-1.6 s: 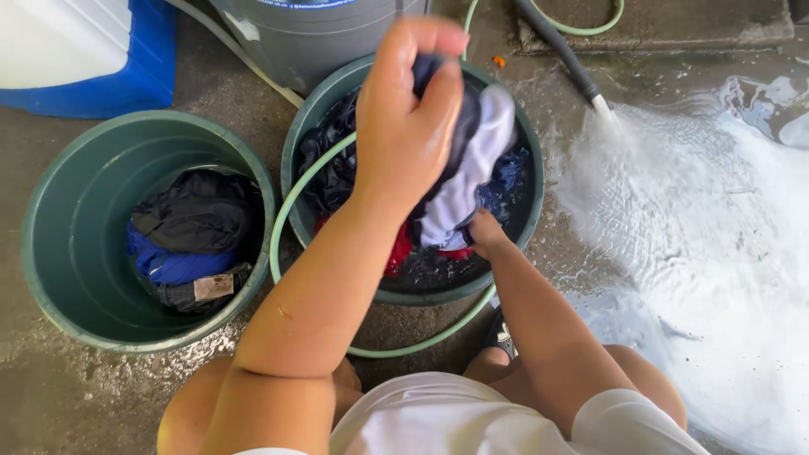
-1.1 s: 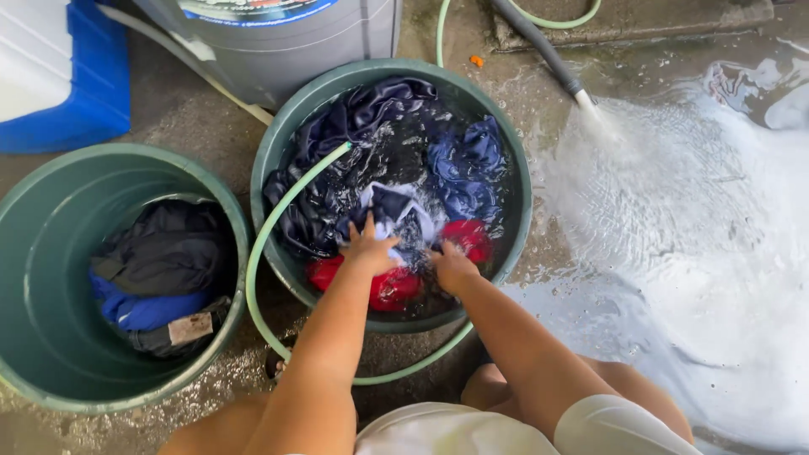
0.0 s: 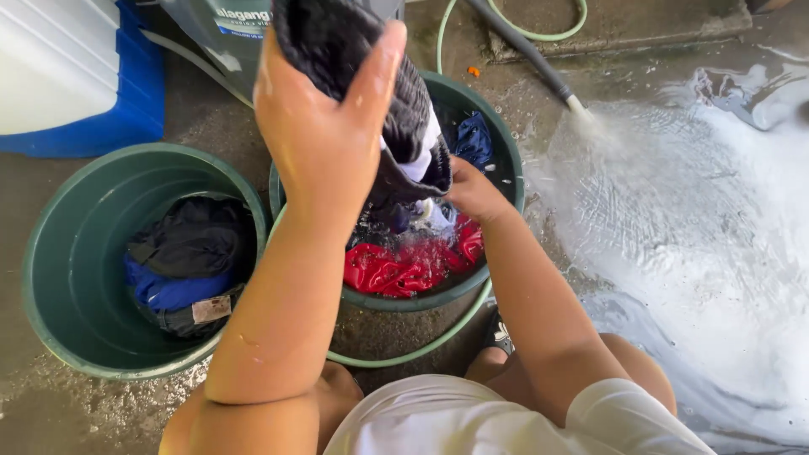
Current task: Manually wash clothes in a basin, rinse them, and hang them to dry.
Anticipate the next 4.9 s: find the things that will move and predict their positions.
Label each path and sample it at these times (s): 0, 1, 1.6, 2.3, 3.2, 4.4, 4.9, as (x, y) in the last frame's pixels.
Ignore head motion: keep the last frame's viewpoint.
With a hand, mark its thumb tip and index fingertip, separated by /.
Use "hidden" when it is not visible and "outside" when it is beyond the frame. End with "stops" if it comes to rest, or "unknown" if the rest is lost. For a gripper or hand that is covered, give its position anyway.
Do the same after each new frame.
navy shorts with white stripes: (386, 120) (403, 229) (402, 65) (368, 180) (395, 196) (127, 219) (157, 287)
red garment: (404, 265) (404, 265) (404, 265) (404, 265) (404, 265) (404, 265) (390, 285)
left hand: (401, 53)/(352, 41) (394, 276)/(400, 272) (442, 60)/(416, 47) (360, 176)/(381, 182) (329, 181)/(379, 190) (59, 180)/(41, 171) (118, 225)/(50, 219)
right hand: (420, 195)/(411, 165) (439, 275)/(431, 265) (371, 222)/(396, 147) (399, 209)/(387, 169) (484, 152)/(445, 144) (418, 292)/(401, 269) (409, 255)/(402, 246)

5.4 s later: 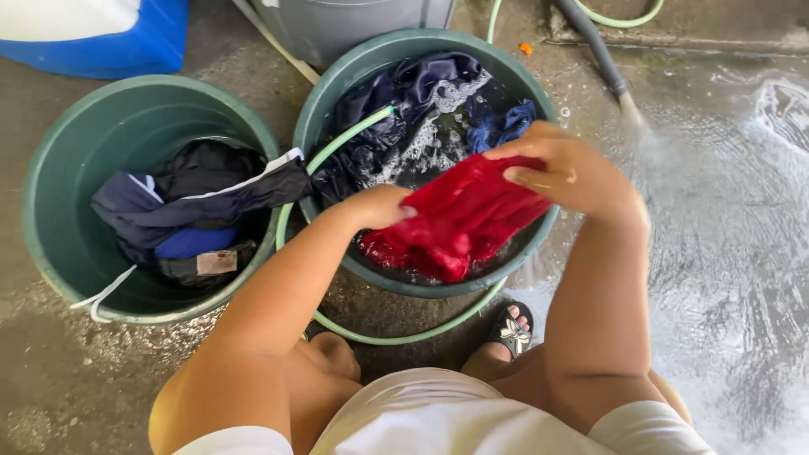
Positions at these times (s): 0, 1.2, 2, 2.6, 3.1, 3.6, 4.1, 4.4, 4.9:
navy shorts with white stripes: (177, 209) (177, 209) (177, 209) (177, 209) (177, 209) (172, 205) (165, 206) (206, 198) (206, 198)
red garment: (461, 215) (424, 143) (484, 168) (469, 207) (144, 101) (196, 155) stops
blue garment: (502, 126) (502, 126) (502, 126) (502, 126) (502, 126) (476, 207) (480, 183) (490, 215) (454, 227)
left hand: (416, 215)/(420, 197) (348, 118)/(340, 120) (437, 158)/(461, 146) (468, 215)/(463, 197) (227, 121)/(183, 94) (252, 206)/(240, 183) (271, 161)/(257, 144) (420, 234)/(424, 201) (444, 197)/(432, 174)
right hand: (508, 179)/(491, 162) (467, 176)/(462, 138) (528, 142)/(511, 132) (463, 165)/(446, 164) (478, 186)/(497, 155) (405, 284)/(391, 265) (489, 188)/(482, 178) (537, 178)/(517, 159) (461, 271)/(473, 203)

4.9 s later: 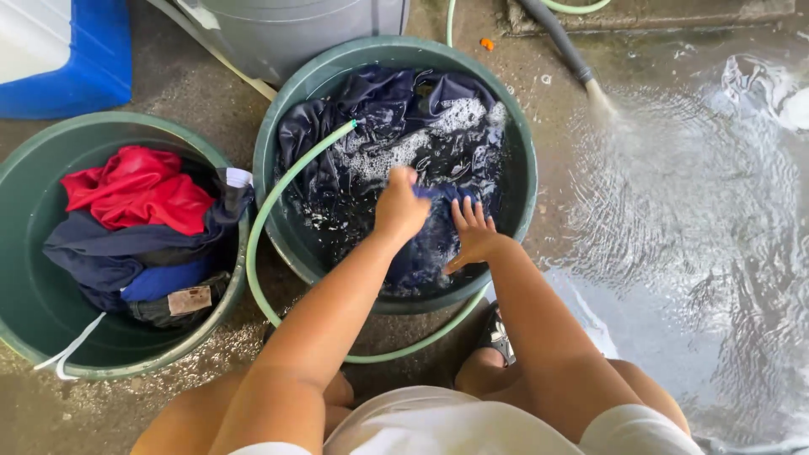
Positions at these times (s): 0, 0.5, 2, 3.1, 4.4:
blue garment: (430, 234) (394, 147) (447, 262) (73, 173) (73, 173)
black garment with white pockets: (384, 301) (384, 301) hidden (406, 254) (430, 202)
left hand: (421, 199)/(406, 176) (329, 117)/(297, 77) (427, 270)/(440, 269) (391, 279)/(388, 258) (378, 153)/(422, 171)
right hand: (447, 270)/(453, 199) (456, 155)/(453, 142) (422, 184)/(414, 173) (452, 250)/(452, 248) (469, 226)/(432, 184)

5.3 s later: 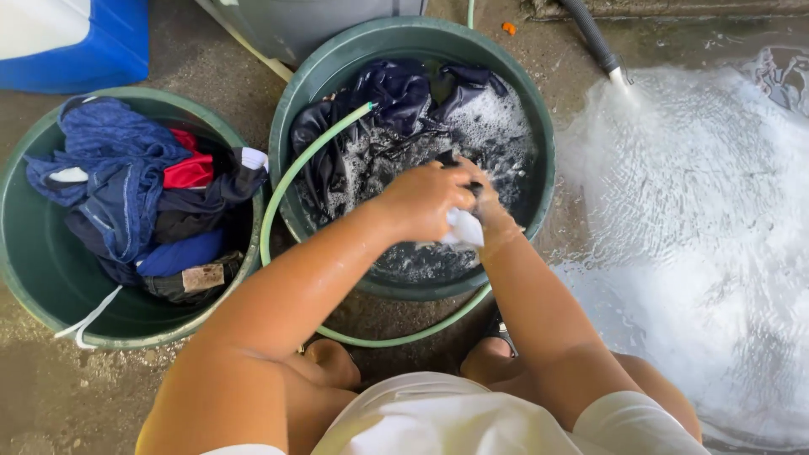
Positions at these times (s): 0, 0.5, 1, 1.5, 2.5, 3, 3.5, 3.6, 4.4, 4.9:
black garment with white pockets: (461, 209) (160, 170) (140, 251) stops
shiny black shorts: (321, 154) (321, 154) (321, 154) (415, 219) (554, 119) (497, 193) (455, 197) (461, 211) (439, 205) (454, 189)
left hand: (453, 228)/(462, 206) (85, 133)/(69, 106) (254, 178)/(258, 165) (370, 249)/(362, 238) (503, 55)/outside (399, 146)/(443, 151) (407, 171)/(389, 163) (433, 180)/(419, 162) (404, 153)/(400, 165) (374, 104)/(381, 112)
right hand: (463, 155)/(446, 159) (442, 176)/(441, 171) (456, 197)/(466, 185) (476, 222)/(481, 212) (460, 184)/(453, 161) (521, 183)/(495, 121) (489, 148)/(474, 154) (479, 154)/(463, 159) (433, 172)/(444, 183) (535, 126)/(524, 133)

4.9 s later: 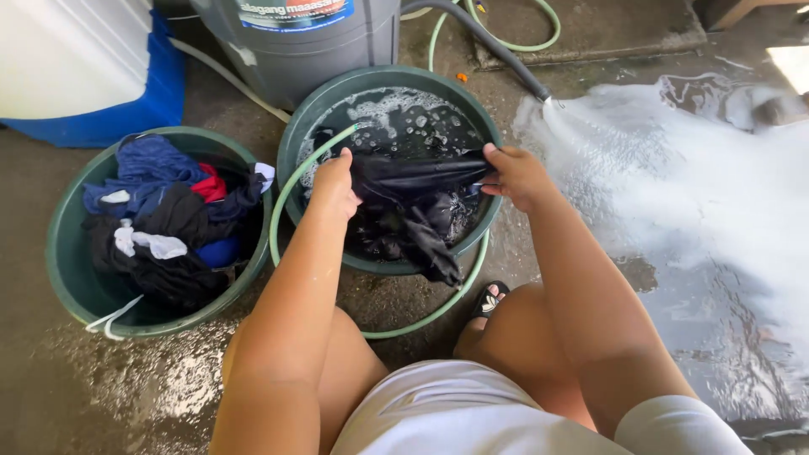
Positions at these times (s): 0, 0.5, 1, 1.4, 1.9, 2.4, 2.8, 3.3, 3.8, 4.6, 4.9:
shiny black shorts: (415, 196) (416, 199) (447, 145) (402, 180) (395, 181) (424, 130) (431, 158) (428, 172) (464, 167) (440, 191) (404, 205)
left hand: (350, 149)/(357, 157) (376, 132)/(380, 113) (432, 226)/(410, 163) (370, 134)/(378, 113) (342, 161)/(308, 170) (408, 156)/(402, 147) (396, 143)/(391, 127) (395, 163)/(364, 115) (416, 189)/(407, 125) (375, 134)/(393, 131) (378, 150)/(396, 126)
right hand: (482, 153)/(477, 160) (439, 243)/(427, 214) (516, 105)/(472, 93) (460, 193)/(450, 180) (450, 166)/(434, 158) (475, 117)/(473, 62) (452, 167)/(493, 91) (452, 147)/(445, 134) (524, 101)/(517, 100) (510, 136)/(515, 120) (418, 207)/(411, 182)

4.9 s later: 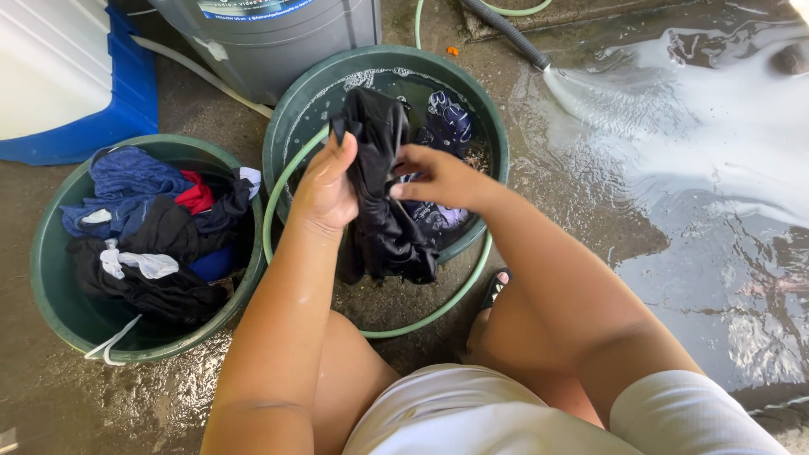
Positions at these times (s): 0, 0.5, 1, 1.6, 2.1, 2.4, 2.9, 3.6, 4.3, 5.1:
shiny black shorts: (382, 190) (406, 167) (384, 182) (365, 165) (388, 171) (411, 184) (406, 204) stops
left hand: (348, 136)/(365, 109) (334, 156)/(324, 167) (365, 171)/(352, 116) (348, 145)/(315, 90) (341, 146)/(327, 129) (368, 161)/(359, 153) (381, 185)/(383, 160) (399, 176)/(390, 147) (399, 187)/(391, 165) (384, 162)/(397, 158)
right hand: (400, 190)/(390, 166) (499, 56)/(489, 66) (433, 148)/(434, 130) (394, 176)/(407, 159) (437, 137)/(420, 129) (437, 149)/(418, 124) (417, 183)/(424, 155) (428, 183)/(426, 163) (425, 178)/(422, 167) (409, 160)/(417, 156)

